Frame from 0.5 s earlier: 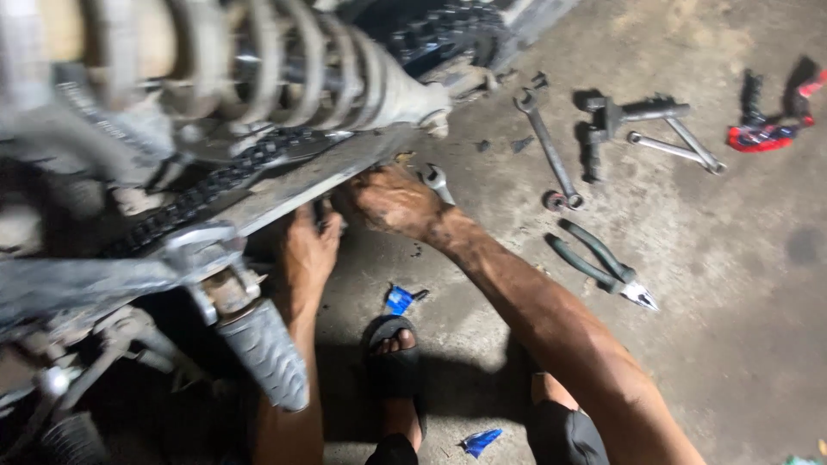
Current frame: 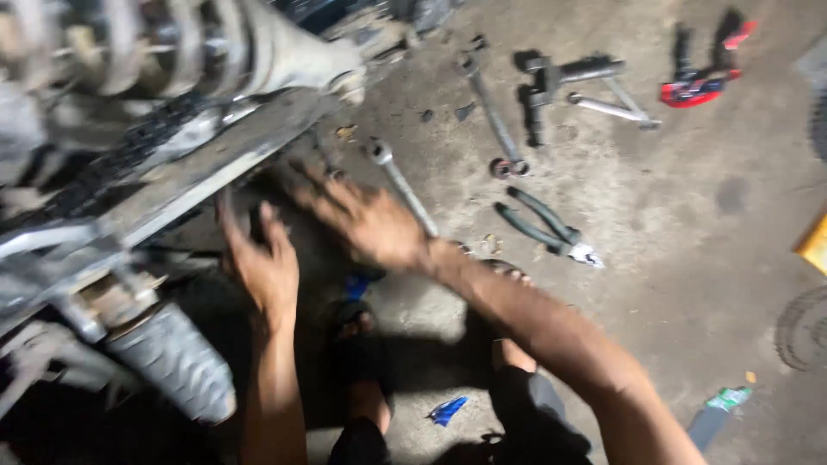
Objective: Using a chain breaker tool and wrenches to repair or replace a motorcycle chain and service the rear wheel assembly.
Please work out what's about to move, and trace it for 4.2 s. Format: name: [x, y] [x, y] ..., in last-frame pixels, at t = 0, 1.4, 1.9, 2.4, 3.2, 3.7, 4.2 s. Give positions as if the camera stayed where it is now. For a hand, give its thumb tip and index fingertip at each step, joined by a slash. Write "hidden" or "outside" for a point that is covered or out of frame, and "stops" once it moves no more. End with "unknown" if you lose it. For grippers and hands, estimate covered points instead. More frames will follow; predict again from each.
green-handled pliers: [556, 232] [612, 240] [582, 245] stops
dark metal chain breaker tool: [553, 81] [553, 81] [576, 131] [620, 179] [573, 185] stops
right hand: [338, 215]/[300, 198] [627, 226]/[651, 204] [536, 155]/[579, 107] [589, 203]/[613, 180] [562, 291]/[571, 282] [401, 199]/[402, 194] [377, 197]/[369, 180]

